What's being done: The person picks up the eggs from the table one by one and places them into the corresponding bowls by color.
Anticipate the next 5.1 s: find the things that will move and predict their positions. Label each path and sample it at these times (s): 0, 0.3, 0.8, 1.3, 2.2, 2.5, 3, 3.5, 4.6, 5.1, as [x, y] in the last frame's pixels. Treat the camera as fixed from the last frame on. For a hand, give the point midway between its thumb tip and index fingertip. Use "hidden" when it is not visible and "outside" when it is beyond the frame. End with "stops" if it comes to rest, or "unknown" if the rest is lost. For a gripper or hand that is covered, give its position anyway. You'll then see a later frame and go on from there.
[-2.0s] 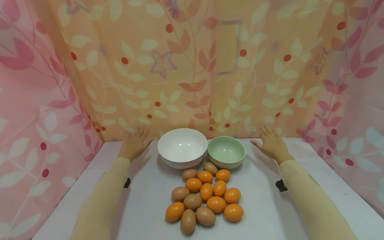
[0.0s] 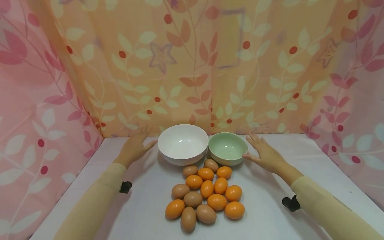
left hand: [152, 133] [152, 135] [154, 134] [155, 134] [154, 138] [155, 139] [158, 141] stops
right hand: [246, 147] [245, 149] [243, 153] [243, 158] [243, 164] [240, 168] [238, 173] [237, 179] [235, 189] [234, 190]

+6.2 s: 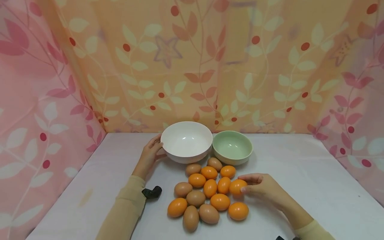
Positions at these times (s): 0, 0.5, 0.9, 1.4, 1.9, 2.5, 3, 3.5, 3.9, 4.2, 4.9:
orange egg: [238, 188] [229, 172] [221, 161] [208, 149] [200, 142] [188, 140] [179, 143] [177, 146] [178, 148] stops
right hand: [239, 184] [230, 169] [222, 157] [210, 145] [201, 139] [188, 137] [180, 140] [178, 145] [180, 147] [180, 148] [179, 150]

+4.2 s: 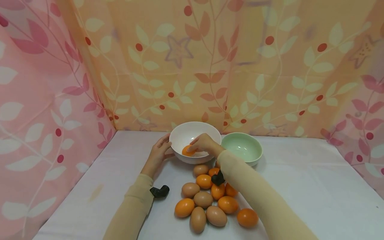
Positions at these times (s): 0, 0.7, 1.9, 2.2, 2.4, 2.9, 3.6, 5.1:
orange egg: [188, 151] [189, 152] [199, 150] stops
right hand: [188, 149] [187, 150] [191, 145] [195, 139] [200, 138] [220, 148] [239, 173] [252, 209]

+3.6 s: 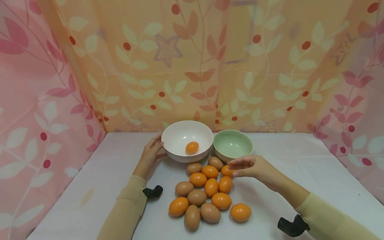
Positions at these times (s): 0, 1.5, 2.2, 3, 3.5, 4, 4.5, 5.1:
orange egg: [241, 212] [241, 212] [241, 212] [240, 213] [239, 210] [230, 189] [218, 169] [209, 156]
right hand: [231, 170] [244, 204] [242, 209] [240, 211] [240, 207] [231, 186] [219, 167] [210, 154]

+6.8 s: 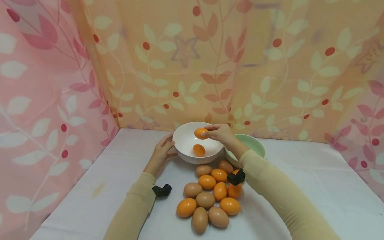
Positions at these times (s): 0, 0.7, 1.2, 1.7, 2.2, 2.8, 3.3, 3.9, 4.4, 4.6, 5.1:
orange egg: [202, 133] [199, 134] [197, 137] [198, 139] [198, 142] [198, 143] [198, 143] [198, 144] [198, 143] stops
right hand: [202, 131] [199, 132] [197, 134] [198, 138] [198, 141] [197, 142] [198, 143] [197, 143] [198, 141] [197, 136] [201, 138]

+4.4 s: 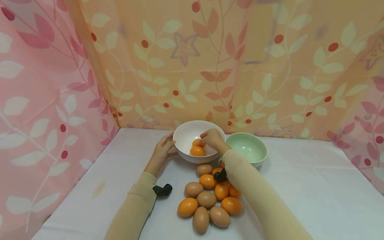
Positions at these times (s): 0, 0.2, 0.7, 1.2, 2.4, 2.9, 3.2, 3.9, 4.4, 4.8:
right hand: [198, 140] [197, 136] [202, 138] [217, 148] [237, 182] [242, 188] [240, 192] [237, 198] [235, 201] [233, 204]

